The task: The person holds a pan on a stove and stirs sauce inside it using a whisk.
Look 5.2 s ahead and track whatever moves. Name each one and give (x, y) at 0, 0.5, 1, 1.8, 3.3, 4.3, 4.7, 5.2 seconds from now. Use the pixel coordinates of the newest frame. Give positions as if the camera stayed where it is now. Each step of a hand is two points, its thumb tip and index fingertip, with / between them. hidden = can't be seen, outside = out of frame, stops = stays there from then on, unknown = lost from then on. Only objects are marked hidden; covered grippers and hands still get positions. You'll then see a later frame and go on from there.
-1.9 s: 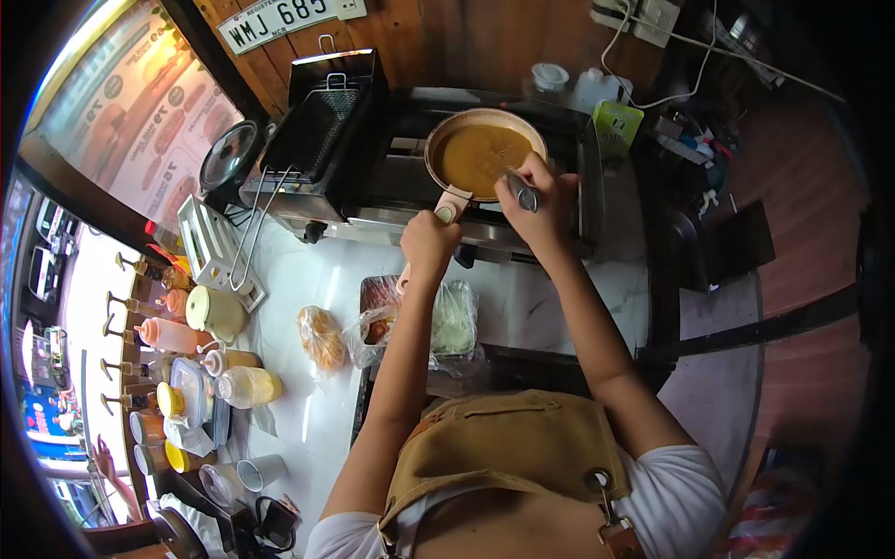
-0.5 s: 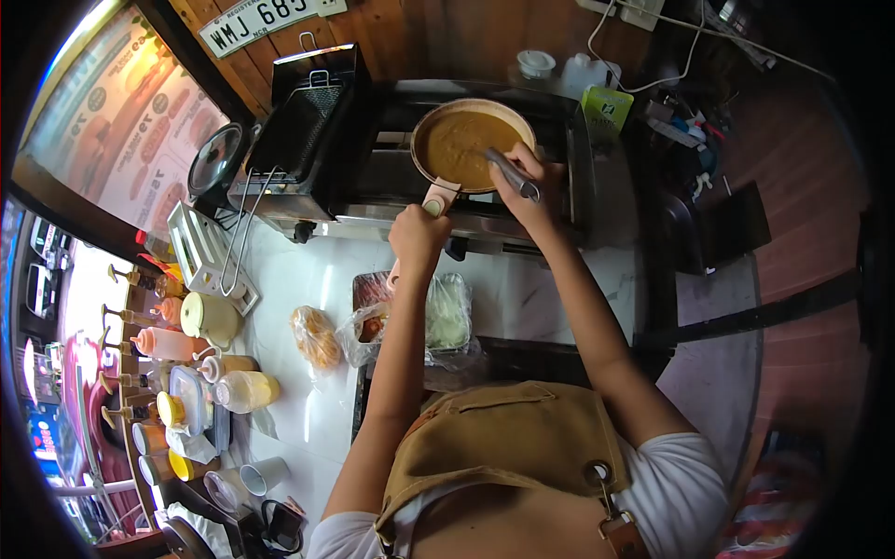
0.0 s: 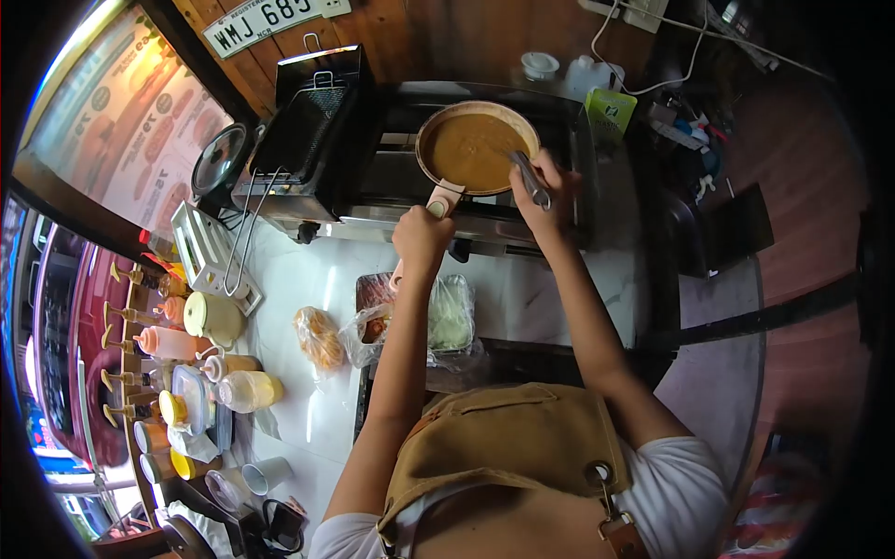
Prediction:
metal wire whisk: (522, 166) (522, 188) (536, 141) (526, 158) (516, 170) (506, 163) (510, 163) (507, 180)
right hand: (515, 168)/(528, 177) (519, 185)/(531, 193) (547, 141)/(551, 144) (529, 157)/(534, 157) (515, 164)/(530, 169) (499, 160)/(515, 167) (502, 162)/(517, 167) (501, 176)/(517, 184)

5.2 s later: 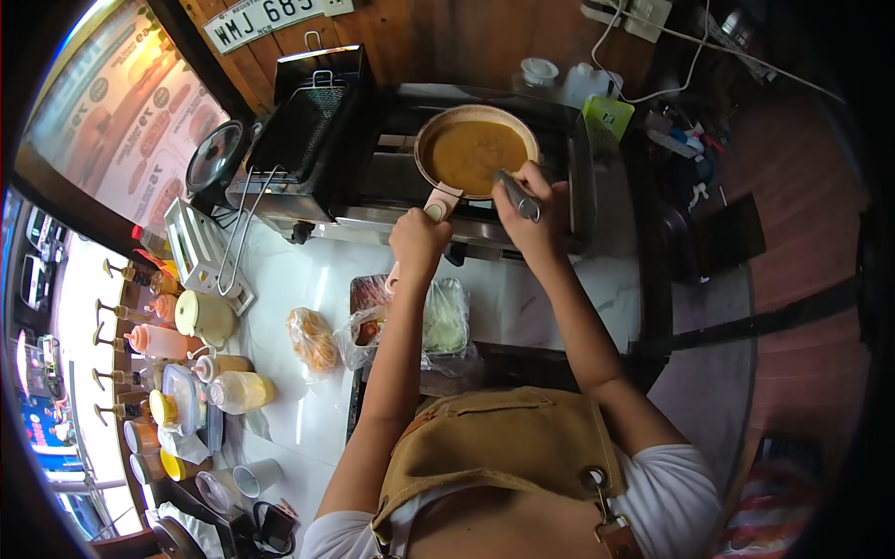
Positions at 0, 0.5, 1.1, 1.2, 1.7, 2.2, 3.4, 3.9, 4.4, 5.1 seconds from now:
metal wire whisk: (508, 184) (496, 190) (502, 166) (510, 168) (523, 162) (529, 141) (525, 149) (522, 144) (521, 143) (540, 122)
left hand: (435, 225)/(424, 226) (434, 224)/(424, 227) (438, 221)/(423, 226) (439, 220)/(424, 225) (451, 235)/(441, 223) (456, 218)/(443, 214) (437, 225)/(426, 226) stops
right hand: (501, 181)/(517, 189) (489, 185)/(507, 191) (495, 168)/(511, 170) (506, 167)/(521, 172) (501, 154)/(511, 147) (529, 126)/(534, 130) (535, 141)/(534, 143) (531, 135)/(531, 137) (534, 135)/(531, 138) (546, 112)/(550, 116)

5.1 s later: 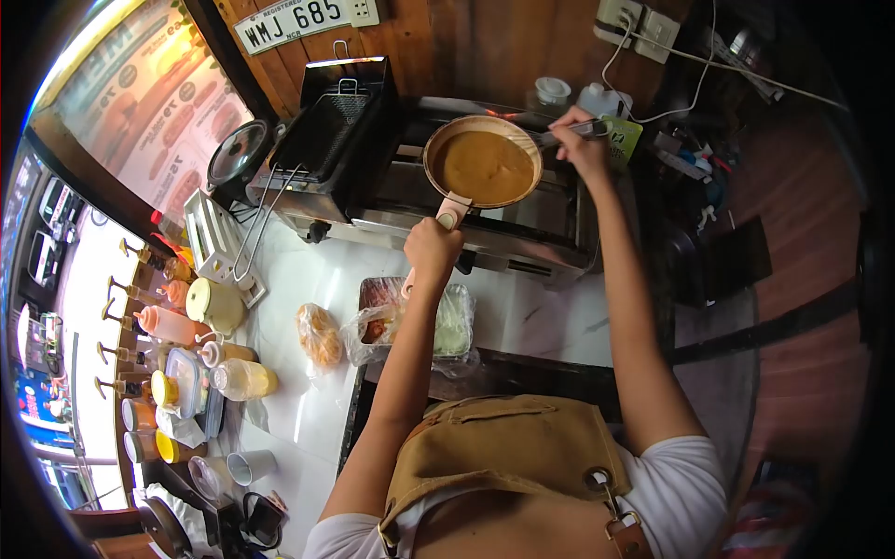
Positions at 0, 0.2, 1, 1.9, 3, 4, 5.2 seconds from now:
metal wire whisk: (548, 137) (525, 145) (542, 132) (546, 130) (543, 139) (526, 146) (539, 147)
right hand: (554, 128)/(558, 132) (533, 136)/(530, 137) (548, 120)/(546, 122) (547, 119)/(548, 122) (551, 125)/(553, 129) (528, 134)/(531, 139) (547, 133)/(543, 137)

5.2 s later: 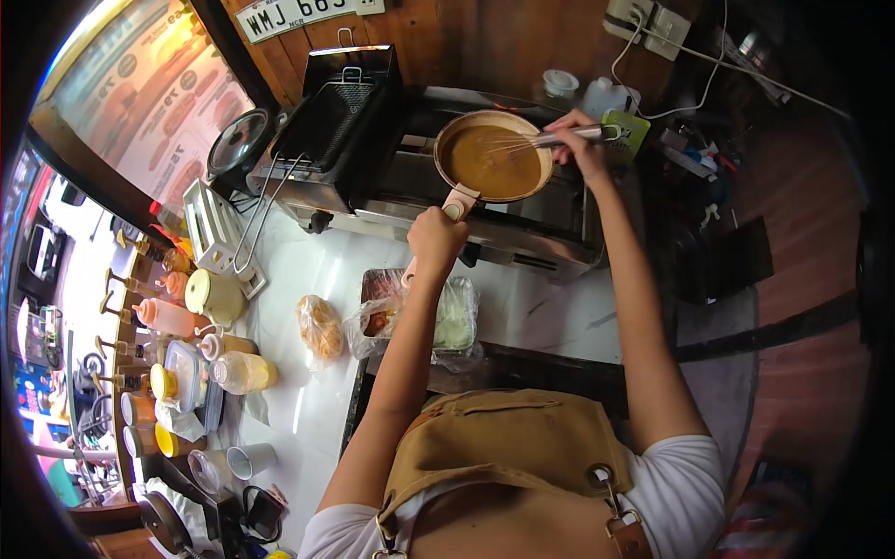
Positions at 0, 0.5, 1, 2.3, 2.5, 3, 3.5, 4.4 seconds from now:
metal wire whisk: (548, 140) (545, 158) (540, 159) (524, 177) (531, 170) (506, 180) (508, 169) (505, 205)
right hand: (557, 127)/(553, 131) (559, 142)/(560, 149) (547, 156)/(550, 161) (523, 172)/(529, 168) (526, 158)/(531, 157) (500, 175)/(508, 174) (500, 160)/(508, 161) (505, 205)/(515, 200)

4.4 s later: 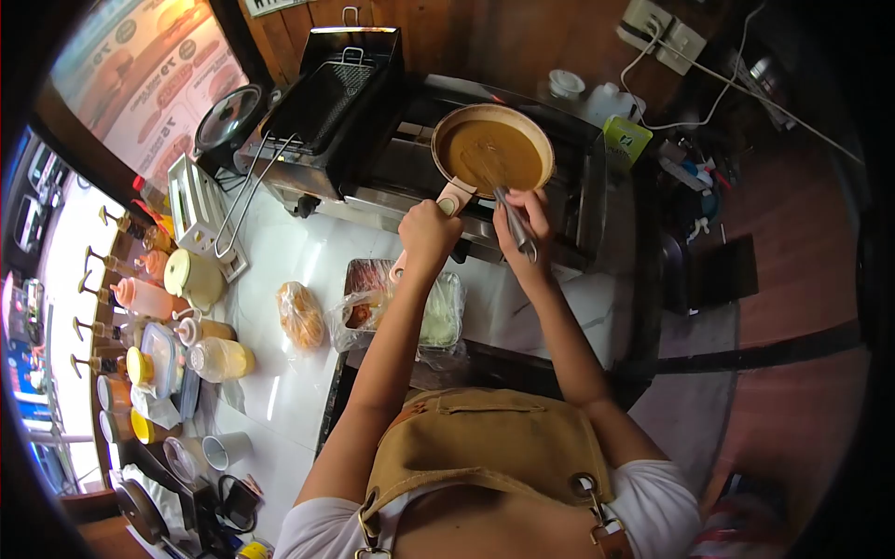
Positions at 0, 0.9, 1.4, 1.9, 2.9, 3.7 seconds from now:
metal wire whisk: (505, 204) (521, 178) (530, 191) (537, 189) (535, 156) (527, 163)
right hand: (504, 204)/(516, 200) (520, 177)/(529, 178) (525, 180)/(535, 183) (541, 177)/(551, 184) (528, 152)/(538, 154) (522, 152)/(533, 156)

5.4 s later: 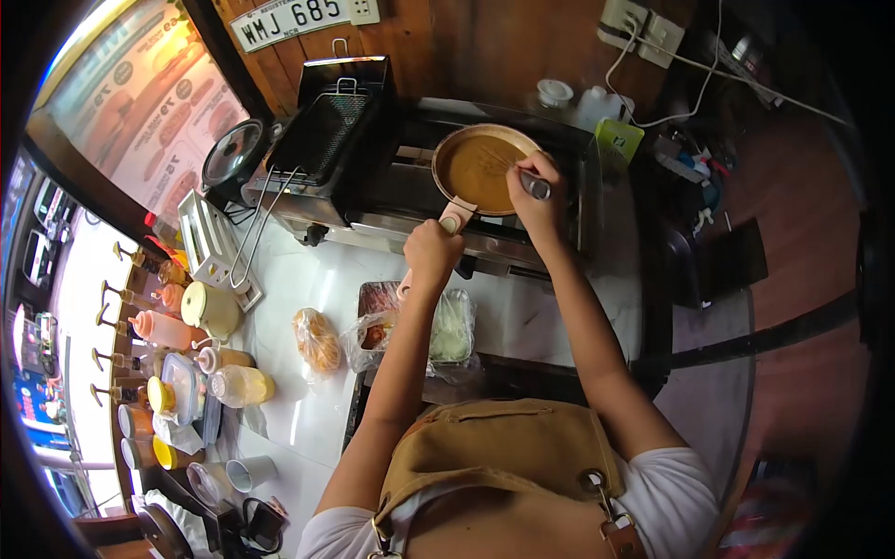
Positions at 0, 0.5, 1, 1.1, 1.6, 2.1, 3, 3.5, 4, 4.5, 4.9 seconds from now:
metal wire whisk: (520, 175) (526, 185) (514, 191) (510, 181) (512, 178) (516, 168) (523, 196) (502, 227) (499, 216) (493, 202) (487, 208)
right hand: (515, 166)/(524, 171) (521, 170)/(526, 174) (507, 177)/(516, 179) (501, 171)/(510, 173) (510, 169)/(516, 169) (512, 162)/(520, 163) (498, 183)/(501, 176) (478, 211)/(475, 203) (475, 194)/(476, 197) (482, 186)/(485, 198) (472, 195)/(479, 209)

